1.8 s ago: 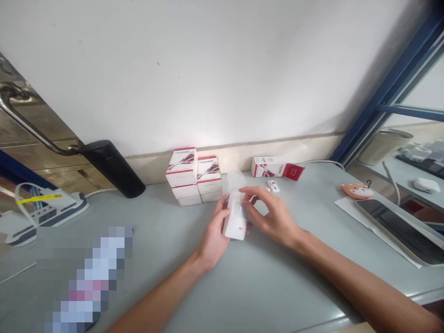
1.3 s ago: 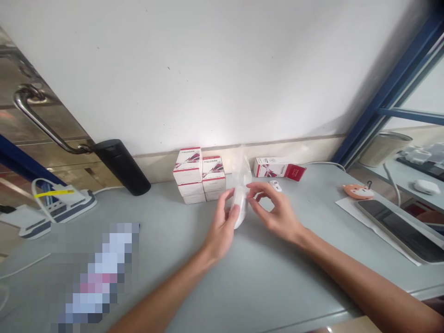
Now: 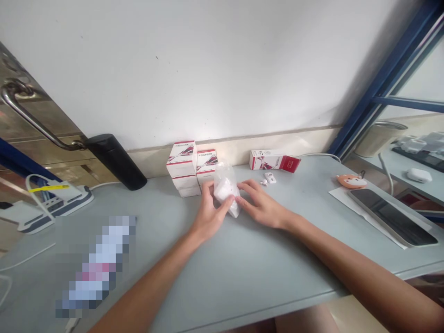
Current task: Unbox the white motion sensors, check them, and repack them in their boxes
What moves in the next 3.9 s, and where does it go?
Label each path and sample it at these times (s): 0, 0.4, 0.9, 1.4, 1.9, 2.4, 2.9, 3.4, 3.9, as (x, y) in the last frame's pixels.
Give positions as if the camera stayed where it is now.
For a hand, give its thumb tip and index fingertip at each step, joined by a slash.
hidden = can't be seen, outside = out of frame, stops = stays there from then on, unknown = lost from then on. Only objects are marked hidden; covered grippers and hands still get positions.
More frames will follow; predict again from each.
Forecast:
white motion sensor in clear plastic bag: (225, 190) (235, 190) (236, 191) (235, 191) (228, 189) (227, 184) (235, 184) (233, 189) (230, 193)
left hand: (234, 196)/(222, 187) (236, 200)/(235, 192) (238, 207)/(238, 205) (239, 199)/(235, 191) (220, 180)/(224, 179) (219, 184)/(220, 177) (239, 199)/(213, 170) (233, 193)/(224, 187) (224, 184)/(221, 197)
right hand: (238, 200)/(231, 190) (234, 212)/(233, 197) (235, 213)/(236, 201) (236, 214)/(235, 202) (243, 204)/(242, 205) (257, 173)/(247, 170) (254, 186)/(253, 182) (251, 180)/(252, 186) (247, 190)/(252, 195)

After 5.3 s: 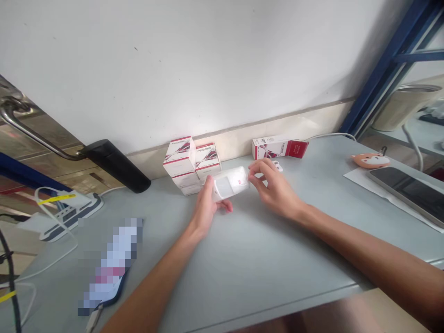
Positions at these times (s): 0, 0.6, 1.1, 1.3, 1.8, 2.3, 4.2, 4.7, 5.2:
white motion sensor in clear plastic bag: (231, 183) (229, 180) (231, 207) (234, 200) (295, 131) (324, 112) (276, 197) (243, 191) hidden
red and white sensor box: (273, 148) (273, 148) (273, 148) (273, 148) (270, 142) (257, 151) (244, 217) (242, 205) hidden
left hand: (211, 175)/(229, 184) (216, 175)/(221, 178) (222, 183)/(232, 194) (217, 178)/(234, 180) (277, 133)/(275, 124) (257, 159)/(255, 130) (236, 215)/(241, 190) (246, 218)/(225, 185) unknown
right hand: (253, 178)/(252, 181) (249, 177)/(246, 180) (233, 231)/(220, 188) (236, 225)/(221, 180) (309, 116)/(309, 117) (315, 116)/(331, 95) (257, 220)/(270, 198) (257, 206)/(240, 201) (278, 159)/(270, 158)

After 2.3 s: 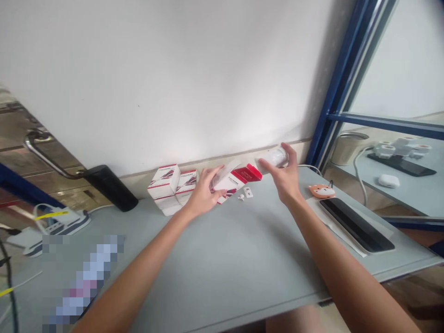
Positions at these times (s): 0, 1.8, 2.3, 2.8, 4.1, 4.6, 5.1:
white motion sensor in clear plastic bag: (272, 157) (219, 224) (202, 218) hidden (212, 216) (210, 215) (208, 214)
red and white sensor box: (230, 180) (210, 240) (211, 228) hidden (220, 223) (221, 229) (217, 229)
small white ball-joint piece: (241, 197) (241, 197) (241, 197) (241, 197) (247, 188) (213, 215) hidden
left hand: (225, 189)/(224, 166) (200, 237)/(199, 217) (208, 240)/(193, 211) unknown
right hand: (262, 161)/(279, 145) (210, 242)/(207, 226) (208, 231)/(198, 226) (241, 190)/(237, 189) (244, 194)/(244, 190) (214, 222)/(215, 224) (213, 231)/(210, 235)

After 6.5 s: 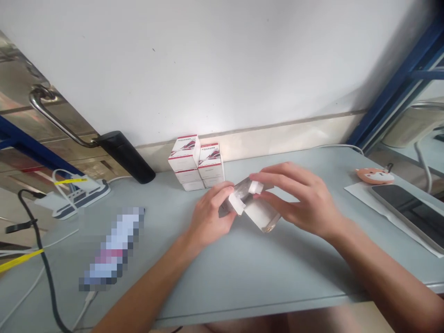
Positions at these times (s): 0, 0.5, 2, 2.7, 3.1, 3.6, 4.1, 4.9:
white square mounting bracket: (255, 188) (251, 197) (247, 193) (251, 189) (248, 194) (248, 194) (250, 199) (252, 188)
left hand: (236, 206)/(235, 192) (237, 206)/(236, 192) (236, 205)/(234, 191) (234, 205)/(234, 190) (234, 206)/(234, 189) (235, 207)/(235, 189) (236, 207)/(237, 192) (240, 211)/(227, 186)
right hand: (267, 192)/(253, 182) (270, 200)/(244, 193) (260, 200)/(251, 201) (266, 190)/(251, 183) (269, 191)/(246, 187) (269, 193)/(245, 191) (261, 193)/(248, 194) (284, 178)/(266, 171)

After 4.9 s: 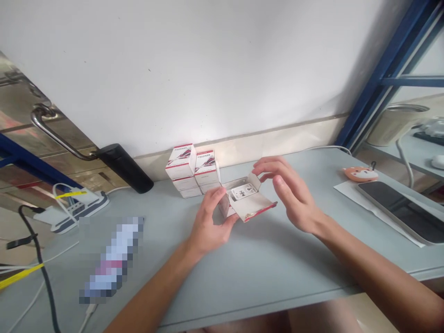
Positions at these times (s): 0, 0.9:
left hand: (235, 215)/(221, 192) (238, 218)/(233, 201)
right hand: (270, 181)/(254, 175) (248, 206)/(239, 173)

